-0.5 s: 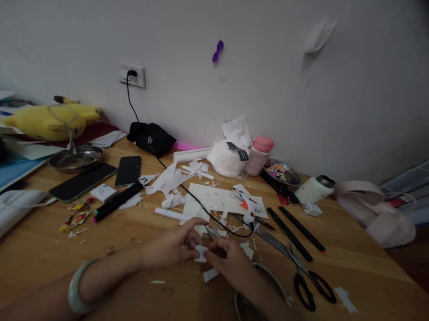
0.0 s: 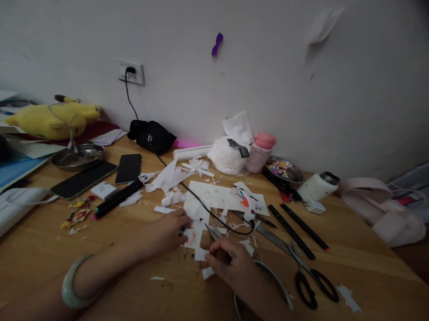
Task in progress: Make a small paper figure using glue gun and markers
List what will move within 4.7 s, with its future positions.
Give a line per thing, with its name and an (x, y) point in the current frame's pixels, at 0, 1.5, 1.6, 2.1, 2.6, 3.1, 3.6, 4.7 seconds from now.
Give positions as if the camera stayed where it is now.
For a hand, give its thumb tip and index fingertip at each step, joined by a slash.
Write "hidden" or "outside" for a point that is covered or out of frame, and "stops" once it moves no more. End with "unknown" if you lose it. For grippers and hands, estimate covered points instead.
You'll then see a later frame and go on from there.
white hot glue gun: (248, 203) (248, 203) (248, 203) (248, 203) (248, 203) (246, 199) (252, 190) (240, 213)
small white paper cutout: (200, 255) (207, 248) (207, 247) (208, 245) (206, 247) (206, 242) (201, 227) (198, 223)
colored paper figure cutout: (190, 236) (206, 259) (207, 259) (208, 258) (204, 259) (203, 254) (199, 237) (195, 231)
left hand: (183, 236)/(192, 231) (206, 250)/(203, 244) (207, 251)/(202, 243) (206, 250)/(202, 239) (206, 243)/(201, 238) (204, 237)/(200, 234) (195, 226)/(194, 224) (190, 222)/(191, 224)
right hand: (208, 258)/(209, 260) (212, 244)/(214, 247) (213, 241)/(214, 246) (219, 236)/(218, 244) (210, 247)/(210, 253) (248, 205)/(256, 219) (252, 210)/(251, 210) (235, 228)/(242, 232)

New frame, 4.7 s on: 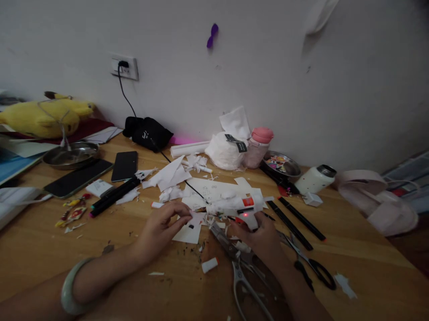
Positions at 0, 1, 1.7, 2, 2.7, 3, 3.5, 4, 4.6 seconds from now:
small white paper cutout: (196, 218) (196, 217) (195, 216) (194, 215) (191, 211) (190, 210) (191, 209) (193, 213) (193, 213)
left hand: (188, 217)/(189, 219) (187, 217)/(189, 219) (185, 215)/(186, 217) (186, 214)/(187, 215) (184, 210)/(183, 210) (183, 207)/(182, 207) (184, 206)/(182, 206) (187, 211)/(185, 210) (186, 211)/(185, 212)

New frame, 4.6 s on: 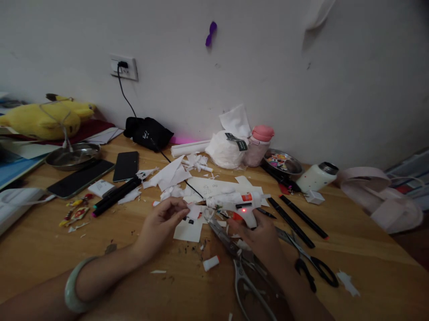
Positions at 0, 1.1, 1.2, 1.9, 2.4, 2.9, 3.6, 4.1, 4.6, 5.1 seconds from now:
small white paper cutout: (194, 212) (196, 215) (196, 214) (196, 212) (190, 204) stops
colored paper figure cutout: (192, 220) (193, 223) (194, 222) (194, 221) (190, 214) stops
left hand: (187, 210)/(186, 211) (188, 213)/(190, 215) (188, 213)/(189, 214) (188, 212)/(188, 213) (184, 203)/(182, 202) (187, 206)/(184, 200) stops

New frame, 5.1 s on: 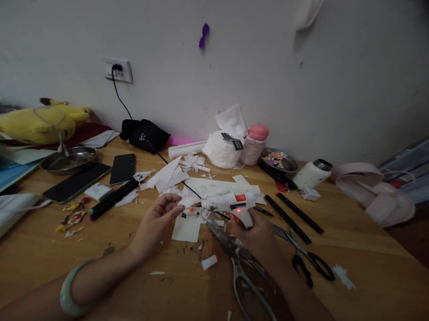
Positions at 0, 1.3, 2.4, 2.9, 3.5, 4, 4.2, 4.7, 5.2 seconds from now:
white hot glue gun: (231, 202) (231, 203) (233, 201) (240, 194) (231, 202) (233, 200) (229, 203) (240, 194) (235, 199)
left hand: (182, 205)/(180, 200) (184, 207)/(180, 201) (183, 206)/(183, 207) (185, 210)/(185, 208) (187, 210)/(183, 207) (186, 210)/(181, 204) (186, 211)/(179, 202) (183, 207)/(175, 200) (185, 209)/(186, 205)
right hand: (234, 220)/(239, 225) (233, 220)/(242, 227) (235, 218)/(241, 224) (232, 213)/(238, 216) (226, 220)/(238, 224) (227, 218)/(239, 223) (227, 219)/(240, 226) (233, 211)/(241, 215) (231, 216)/(242, 223)

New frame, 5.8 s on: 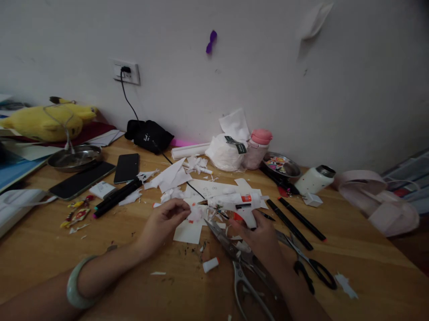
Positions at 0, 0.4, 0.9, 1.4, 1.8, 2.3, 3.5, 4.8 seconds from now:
small white paper cutout: (196, 213) (196, 214) (198, 224) (202, 231) (204, 240) (205, 239) (208, 230) (199, 217)
colored paper figure cutout: (192, 221) (192, 223) (194, 232) (197, 240) (202, 251) (203, 250) (206, 240) hidden
left hand: (190, 212)/(190, 210) (191, 212)/(191, 212) (192, 220)/(195, 220) (196, 227)/(199, 226) (201, 235)/(202, 235) (198, 236)/(201, 234) (201, 230)/(200, 228) (188, 216)/(194, 217)
right hand: (232, 219)/(244, 226) (232, 219)/(242, 225) (230, 219)/(231, 217) (223, 226)/(230, 224) (213, 236)/(219, 230) (213, 236)/(219, 231) (219, 230)/(223, 229) (233, 222)/(248, 228)

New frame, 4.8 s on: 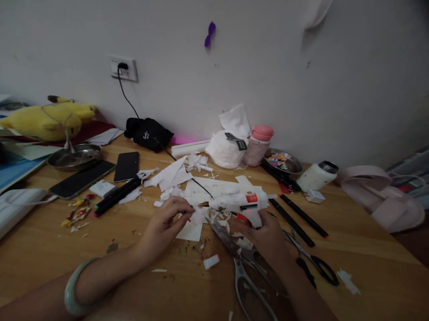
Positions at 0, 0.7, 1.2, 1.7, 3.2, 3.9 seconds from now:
right hand: (234, 219)/(248, 225) (239, 222)/(247, 226) (242, 222)/(247, 227) (242, 222)/(248, 227) (236, 221)/(244, 229) (235, 221)/(244, 229)

